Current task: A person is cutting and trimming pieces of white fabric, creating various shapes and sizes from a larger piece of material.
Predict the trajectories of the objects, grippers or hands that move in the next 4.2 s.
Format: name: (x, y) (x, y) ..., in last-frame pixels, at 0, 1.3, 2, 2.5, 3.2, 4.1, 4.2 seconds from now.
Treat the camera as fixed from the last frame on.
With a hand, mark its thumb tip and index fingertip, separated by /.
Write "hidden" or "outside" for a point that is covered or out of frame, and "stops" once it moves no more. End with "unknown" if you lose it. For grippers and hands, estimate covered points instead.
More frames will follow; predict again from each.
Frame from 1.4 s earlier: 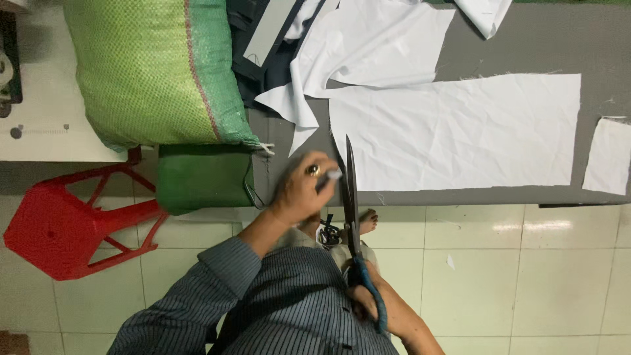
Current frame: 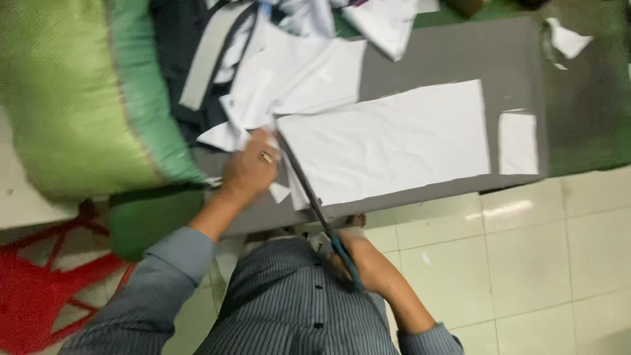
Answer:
large blue-handled scissors: (317, 210) (593, 72) stops
long rectangular white fabric: (386, 146) (386, 146) (402, 136) (424, 130) stops
small rectangular white fabric: (518, 143) (488, 139) outside stops
long clear ruler: hidden outside outside outside outside (592, 140) (451, 141)
left hand: (275, 164)/(274, 155) (345, 172)/(321, 153) (373, 158)/(357, 131) (465, 148)/(440, 121) (509, 139)/(488, 110) (390, 166)/(368, 138) (338, 175)/(304, 159)
right hand: (332, 262)/(332, 255) (494, 134)/(496, 135) (488, 108)/(494, 110) outside outside (600, 193)/(593, 186) (550, 151)/(560, 154)

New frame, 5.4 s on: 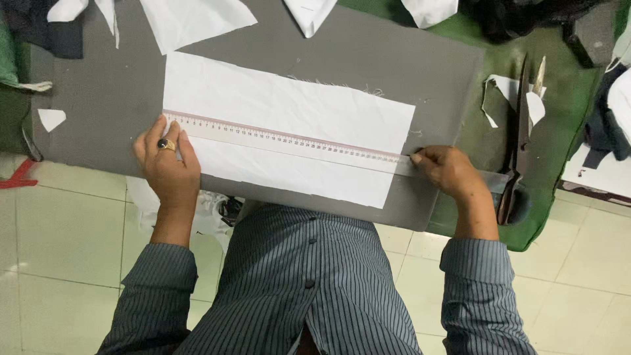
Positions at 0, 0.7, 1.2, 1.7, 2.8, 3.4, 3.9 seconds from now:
long rectangular white fabric: (286, 130) (286, 130) (286, 130) (304, 142) (406, 143) (471, 128) (424, 142)
long clear ruler: (335, 151) (624, 214) (569, 216) (529, 212) stops
irregular white fabric piece: (195, 20) (195, 20) (195, 20) (195, 20) (186, 74) (240, 138) (290, 148)
left hand: (181, 139)/(177, 129) (184, 139)/(166, 130) (185, 132)/(160, 124) (211, 129)/(205, 122) (210, 168)/(213, 163) (295, 194)/(305, 189) (242, 135)/(228, 128)
right hand: (416, 161)/(417, 164) (554, 246)/(552, 242) (527, 261)/(521, 274) unknown

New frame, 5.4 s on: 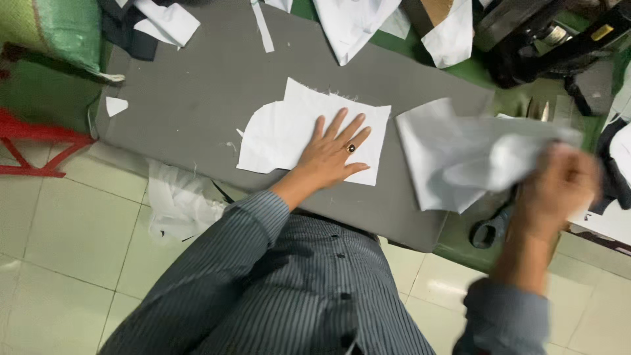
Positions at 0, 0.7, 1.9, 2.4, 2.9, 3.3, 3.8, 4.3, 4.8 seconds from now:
long rectangular white fabric: (478, 156) (429, 139) (441, 140) (441, 140) (447, 141) (452, 159) (411, 142) (365, 220) (339, 166)
irregular white fabric piece: (315, 133) (320, 135) (315, 123) (292, 104) stops
left hand: (369, 170)/(370, 132) (291, 113)/(275, 94) (260, 158)/(265, 150) (321, 154)/(312, 115) (331, 164)/(331, 155) (349, 168)/(354, 140) (358, 151)/(348, 119) (309, 244)/(310, 236) (305, 162)/(304, 158)
right hand: (558, 154)/(545, 170) (429, 126)/(453, 115) (371, 184)/(365, 171) (328, 152)/(356, 119) (474, 147)/(467, 170) (543, 146)/(497, 110) (443, 164)/(441, 168) (424, 176)/(419, 183) (389, 143)/(378, 161)

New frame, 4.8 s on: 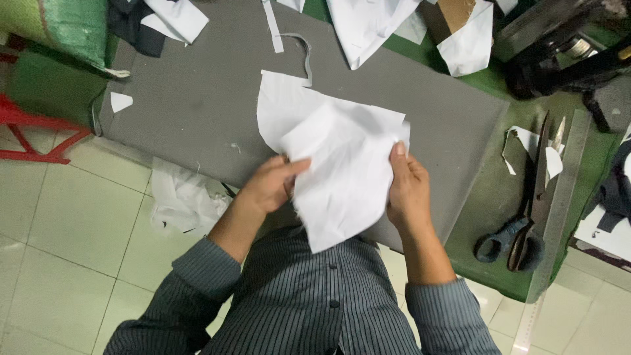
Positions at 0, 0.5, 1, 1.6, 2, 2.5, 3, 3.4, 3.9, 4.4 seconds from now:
long rectangular white fabric: (345, 173) (340, 163) (336, 174) (339, 161) stops
left hand: (310, 166)/(309, 161) (313, 189)/(310, 191) (284, 198)/(281, 202) (303, 131)/(303, 111) (308, 112)/(304, 106) (309, 109)/(303, 100) (322, 203)/(329, 170) (278, 164)/(264, 127) (291, 186)/(308, 158) (311, 196)/(324, 169)
right hand: (398, 153)/(385, 169) (362, 196)/(364, 190) (350, 226)/(356, 236) (365, 207)/(372, 216) (370, 197)/(375, 211) (367, 200)/(376, 215) (369, 207)/(382, 213) (352, 189)/(389, 171) (312, 170)/(353, 145) (496, 244)/(521, 241)

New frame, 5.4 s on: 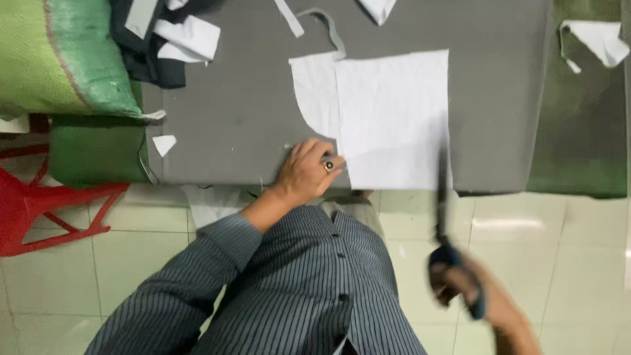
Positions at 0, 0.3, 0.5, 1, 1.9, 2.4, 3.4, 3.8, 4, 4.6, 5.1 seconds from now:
large blue-handled scissors: (444, 217) (364, 263) (352, 239) (345, 215) (334, 150) (449, 134) (589, 87) (589, 87) (589, 87) (526, 80) (522, 81)
long rectangular white fabric: (394, 120) (394, 120) (394, 120) (394, 120) (394, 120) (394, 120) (432, 129) (561, 28) (480, 58) (397, 97) (397, 97)
irregular white fabric piece: (320, 97) (320, 97) (320, 97) (320, 97) (320, 97) (320, 97) (473, 75) (496, 66) (389, 84) (324, 126) (325, 119)
curved white fabric offcut: hidden hidden hidden hidden (315, 90) (198, 28) (215, 31) stops
left hand: (339, 176)/(339, 166) (333, 175)/(335, 165) (331, 166)/(335, 166) (327, 164)/(334, 167) (330, 165)/(328, 164) (234, 63)/(213, 57) (498, 47)/(494, 42) (461, 39)/outside (335, 122)/(363, 117) (289, 163)/(305, 159) (373, 137)/(352, 106)
right hand: (445, 273)/(441, 281) (371, 316)/(362, 311) (353, 297)/(353, 287) (348, 273)/(346, 264) (333, 206)/(333, 206) (446, 195)/(456, 180) (460, 127)/(457, 116) outside (458, 131)/(453, 125) (536, 139)/(559, 114) (545, 145)/(565, 97)

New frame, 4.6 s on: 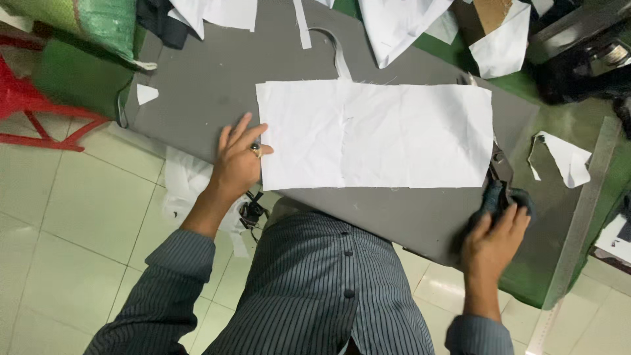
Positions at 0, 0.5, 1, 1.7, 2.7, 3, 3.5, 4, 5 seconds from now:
large blue-handled scissors: (499, 166) (497, 166) (504, 260) (342, 264) (328, 218) (325, 207) (322, 172) (338, 157) (557, 258)
thin curled fabric strip: (337, 49) (337, 49) (337, 49) (337, 49) (337, 49) (332, 39) (318, 18) stops
left hand: (256, 155)/(273, 157) (340, 161)/(332, 126) (340, 160)/(335, 122) (329, 161)/(330, 129) (326, 152)/(329, 121) (336, 88)/(349, 62) (321, 139)/(323, 104) (321, 142)/(320, 109) (291, 157)/(265, 133)
right hand: (483, 221)/(509, 207) (489, 229)/(523, 194) (484, 304)/(497, 301) (341, 318)/(338, 301) (324, 270)/(333, 266) (323, 262)/(329, 260) (326, 232)/(331, 226) (345, 208)/(358, 205) (343, 126)/(358, 128)

